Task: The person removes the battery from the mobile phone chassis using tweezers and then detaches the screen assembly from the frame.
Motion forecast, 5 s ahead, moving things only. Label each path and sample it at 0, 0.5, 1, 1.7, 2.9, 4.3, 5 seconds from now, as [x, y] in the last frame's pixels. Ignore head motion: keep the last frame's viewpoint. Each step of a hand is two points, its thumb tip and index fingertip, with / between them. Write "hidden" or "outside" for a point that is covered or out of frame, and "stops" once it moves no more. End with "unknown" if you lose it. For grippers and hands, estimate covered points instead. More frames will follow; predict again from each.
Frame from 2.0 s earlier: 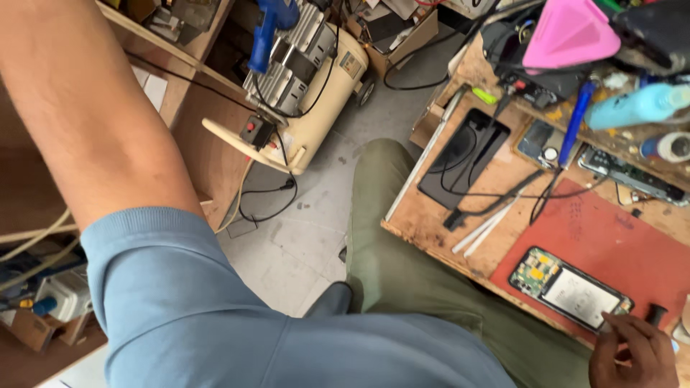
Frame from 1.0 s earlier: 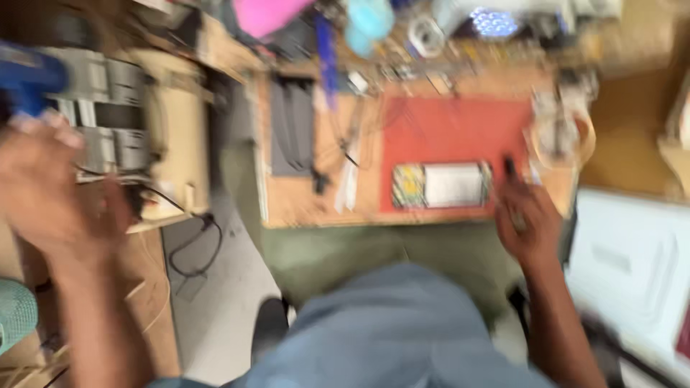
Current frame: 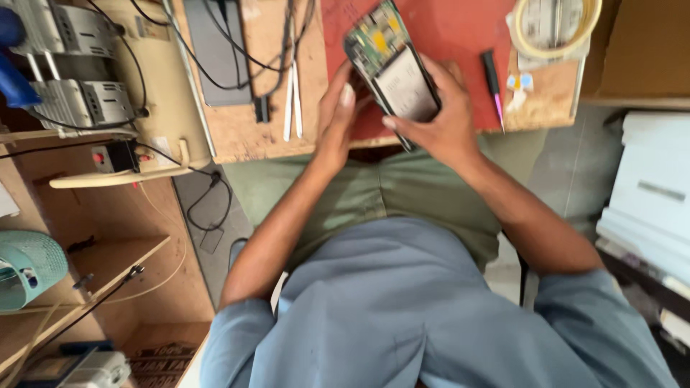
opened phone with exposed battery and circuit board: [392, 71] [380, 83] [383, 78] [376, 88] [375, 96] [381, 97] [382, 97]
silver metal tweezers: [289, 103] [289, 103] [298, 77] [436, 103] [452, 148] [406, 92] [426, 88]
left hand: [346, 92]/[357, 56] [340, 76]/[390, 55] [349, 69]/[392, 61] [331, 74]/[385, 57] [329, 75]/[380, 60] [342, 95]/[376, 80] [345, 96]/[381, 81]
right hand: [388, 119]/[417, 54] [429, 89]/[422, 69] [288, 111]/[283, 106] [399, 89]/[391, 92] [410, 139]/[416, 131] [363, 87]/[366, 85] [378, 90]/[381, 87]

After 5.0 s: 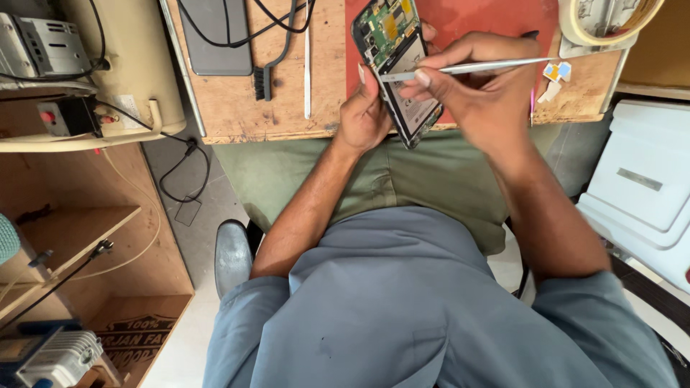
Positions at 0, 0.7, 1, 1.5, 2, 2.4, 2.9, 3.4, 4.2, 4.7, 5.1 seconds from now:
opened phone with exposed battery and circuit board: [399, 67] [397, 67] [390, 69] [386, 71] [388, 74] [387, 76] [387, 73] [387, 73] [378, 67] [379, 64] [382, 70]
silver metal tweezers: [466, 68] [478, 88] [493, 124] [471, 161] [499, 160] [514, 143] [502, 108] [490, 93] [434, 111] [426, 121] [471, 113]
left hand: [361, 68]/[407, 51] [362, 71]/[411, 47] [344, 58]/[408, 32] [334, 51]/[399, 31] [335, 49]/[399, 33] [332, 50]/[400, 30] [333, 55]/[400, 29] [336, 65]/[405, 29] [321, 62]/[398, 40] [328, 68]/[390, 36] [337, 68]/[396, 40]
right hand: [417, 73]/[420, 69] [430, 86]/[433, 80] [446, 115]/[454, 113] [426, 153]/[431, 147] [456, 143]/[458, 137] [467, 124]/[482, 118] [458, 88]/[469, 80] [450, 80]/[459, 70] [389, 105]/[398, 98] [387, 109]/[391, 104] [415, 107]/[422, 100]

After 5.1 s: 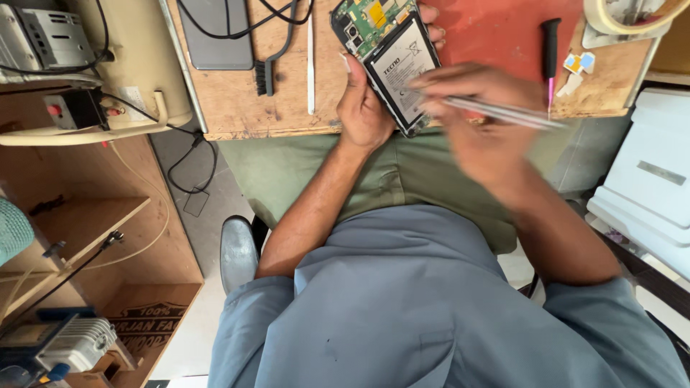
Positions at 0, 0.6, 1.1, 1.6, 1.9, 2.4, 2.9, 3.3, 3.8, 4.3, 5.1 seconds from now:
opened phone with exposed battery and circuit board: [394, 59] [435, 78] [431, 60] [417, 62] [407, 54] [407, 54] [404, 52] [408, 55] stops
silver metal tweezers: [491, 110] [503, 41] stops
long pointed silver tweezers: [310, 57] [310, 57] [310, 57] [452, 80] [464, 102] [472, 72] [435, 130] [451, 108] [451, 104] [454, 105] [447, 111]
left hand: [346, 57]/[410, 26] [402, 55]/[450, 50] [387, 58]/[416, 54] [362, 48]/[429, 27] [349, 46]/[425, 15] [354, 51]/[414, 34] [349, 52]/[421, 27] [354, 58]/[408, 37] [354, 58]/[405, 42] [347, 59]/[426, 29] [355, 64]/[394, 44]
right hand: [429, 100]/[436, 92] [463, 40]/[454, 30] [310, 64]/[317, 64] [452, 84]/[428, 73] [457, 110]/[451, 79] [424, 77]/[429, 63] [407, 106]/[415, 97] [411, 92]/[421, 82] [409, 95]/[421, 78] [416, 93]/[428, 77] [408, 91]/[412, 82]

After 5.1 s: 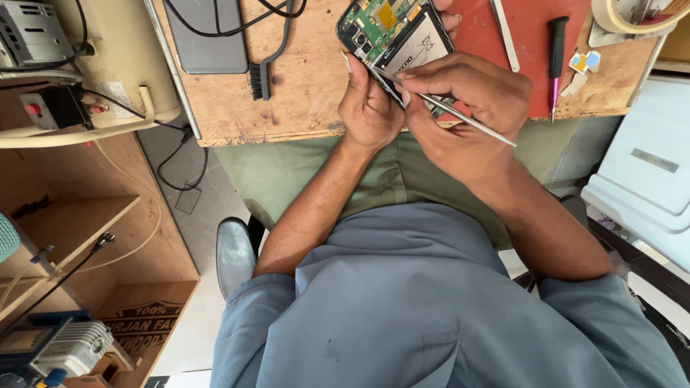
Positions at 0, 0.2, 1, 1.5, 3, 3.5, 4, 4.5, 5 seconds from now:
opened phone with exposed battery and circuit board: [403, 51] [403, 51] [403, 54] [402, 61] [402, 70] [400, 71] [395, 74] stops
long pointed silver tweezers: [450, 110] [458, 92] [411, 153] [526, 110] [460, 127] [490, 172] [484, 185] [491, 186] [502, 180]
left hand: [349, 58]/[390, 37] [352, 67]/[398, 74] [352, 69]/[402, 37] [348, 66]/[413, 37] [339, 43]/[426, 33] [333, 36]/[423, 29] [332, 36]/[417, 25] [327, 35]/[411, 21] [324, 41]/[411, 24]
right hand: [408, 89]/[413, 80] [410, 80]/[413, 75] [399, 110]/[398, 109] [478, 89]/[490, 81] [484, 133]/[462, 122] [462, 137]/[475, 139] [455, 150]/[469, 154] [462, 153]/[475, 157] [453, 148]/[459, 149]

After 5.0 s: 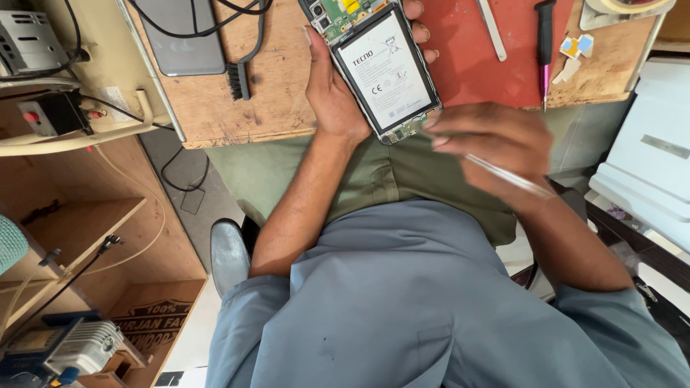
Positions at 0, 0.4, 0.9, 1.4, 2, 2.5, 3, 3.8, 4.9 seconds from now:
opened phone with exposed battery and circuit board: [374, 63] [371, 60] [365, 58] [375, 60] [377, 61] [379, 65] [386, 67] [385, 73] [394, 76]
long pointed silver tweezers: [491, 167] [449, 155] [434, 163] [487, 92] [463, 86] [486, 62] [472, 19] [460, 22] [474, 26]
left hand: [302, 33]/[388, 9] [300, 46]/[384, 13] [300, 62]/[381, 23] [307, 60]/[388, 19] [313, 63]/[388, 26] [322, 67]/[361, 39] [331, 68]/[377, 48] [332, 77]/[367, 59] [346, 87]/[373, 69]
right hand: [439, 136]/[444, 137] [405, 136]/[413, 135] [403, 142]/[408, 137] [464, 79]/[468, 65] [446, 63]/[449, 52] [447, 38]/[453, 28] [479, 38]/[473, 35] [454, 17]/[448, 39] [467, 37]/[458, 52]

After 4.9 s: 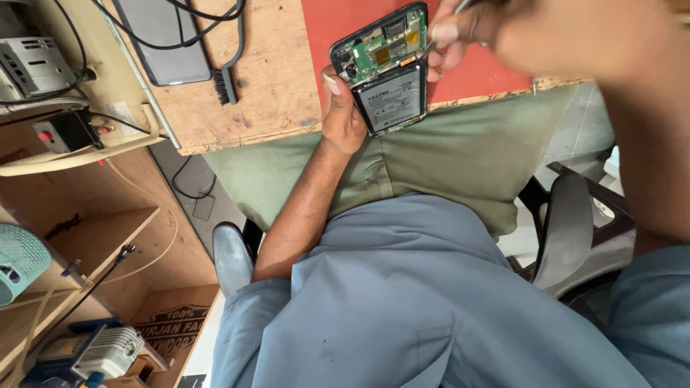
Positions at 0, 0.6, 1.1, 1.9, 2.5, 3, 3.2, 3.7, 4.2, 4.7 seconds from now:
opened phone with exposed battery and circuit board: [384, 71] [393, 76] [396, 67] [395, 67] [390, 66] [383, 66] [380, 67] [378, 64] [376, 66] [366, 65]
long pointed silver tweezers: [455, 15] [463, 23] [517, 18] [523, 27] [504, 31] [494, 40] [493, 60] [487, 44] [493, 67] [488, 54]
left hand: [336, 86]/[363, 66] [346, 80]/[371, 59] [344, 70]/[367, 55] [346, 51]/[418, 47] [339, 52]/[406, 44] [330, 50]/[408, 39] [325, 55]/[393, 46] [318, 54]/[400, 19] [312, 54]/[401, 23] [288, 46]/[385, 2]
right hand: [448, 28]/[442, 43] [467, 40]/[452, 33] [473, 31]/[480, 37] [440, 42]/[451, 51] [452, 41]/[457, 51] [438, 48]/[444, 59] [437, 57]/[442, 69] [439, 57]/[443, 66] [430, 67]/[431, 75] [428, 77]/[430, 81]

